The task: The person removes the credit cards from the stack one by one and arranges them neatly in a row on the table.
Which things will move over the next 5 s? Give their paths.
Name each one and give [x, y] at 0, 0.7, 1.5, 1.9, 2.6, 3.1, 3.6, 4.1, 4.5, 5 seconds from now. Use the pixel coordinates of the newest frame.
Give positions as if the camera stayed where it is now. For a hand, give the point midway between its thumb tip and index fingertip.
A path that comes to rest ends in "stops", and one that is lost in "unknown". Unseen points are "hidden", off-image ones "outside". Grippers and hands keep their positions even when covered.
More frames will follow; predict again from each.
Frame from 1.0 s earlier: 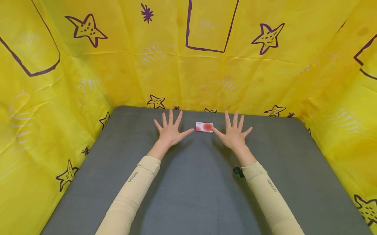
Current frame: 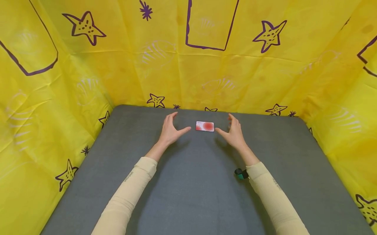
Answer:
left hand: [181, 120] [186, 123] [190, 126] [193, 126] [194, 127] stops
right hand: [221, 122] [220, 123] [217, 125] [215, 126] [213, 127] stops

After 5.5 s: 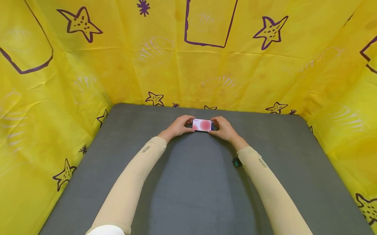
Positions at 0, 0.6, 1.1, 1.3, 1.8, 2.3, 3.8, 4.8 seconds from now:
white and red credit card: [202, 125] [188, 128] [173, 132] [167, 135] [157, 138] [152, 139] stops
left hand: [192, 125] [179, 128] [163, 133] [157, 136] [146, 139] [141, 140] [141, 139] [147, 133]
right hand: [208, 127] [195, 129] [180, 134] [174, 137] [163, 140] [157, 141] [158, 142] [168, 138]

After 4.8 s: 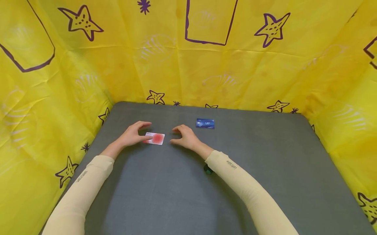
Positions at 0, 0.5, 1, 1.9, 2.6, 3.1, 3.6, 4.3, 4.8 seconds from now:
left hand: [148, 131] [160, 127] [172, 124] [187, 120] [190, 121] [191, 121] [192, 122] [195, 123] [196, 124]
right hand: [169, 136] [178, 132] [192, 126] [205, 122] [211, 121] [212, 121] [213, 122] stops

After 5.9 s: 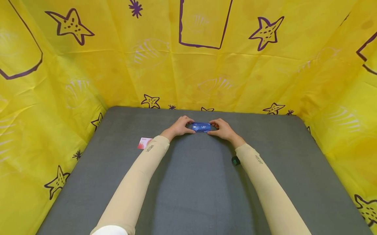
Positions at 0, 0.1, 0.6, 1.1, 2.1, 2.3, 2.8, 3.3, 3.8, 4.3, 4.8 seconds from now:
blue credit card: [201, 127] [201, 127] [202, 126] [201, 126] [199, 128] [197, 129] [192, 134] [185, 138] [177, 142] [173, 144] [170, 145]
left hand: [193, 127] [193, 127] [193, 127] [192, 126] [189, 129] [188, 130] [182, 135] [175, 139] [167, 143] [163, 145] [161, 146]
right hand: [207, 128] [207, 128] [207, 128] [206, 128] [204, 130] [203, 131] [197, 136] [191, 141] [183, 144] [178, 146] [175, 147]

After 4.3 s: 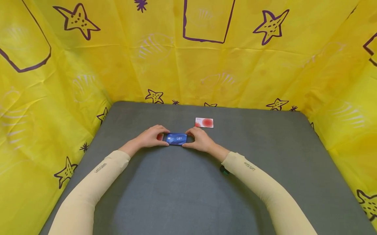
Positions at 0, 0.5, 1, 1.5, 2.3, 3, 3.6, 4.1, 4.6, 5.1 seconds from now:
left hand: [167, 140] [164, 140] [164, 140] [164, 140] [165, 139] [170, 134] [179, 128] [186, 125] [192, 125] [195, 124]
right hand: [182, 141] [179, 142] [179, 142] [179, 142] [182, 140] [189, 135] [196, 131] [204, 127] [209, 124] [212, 123]

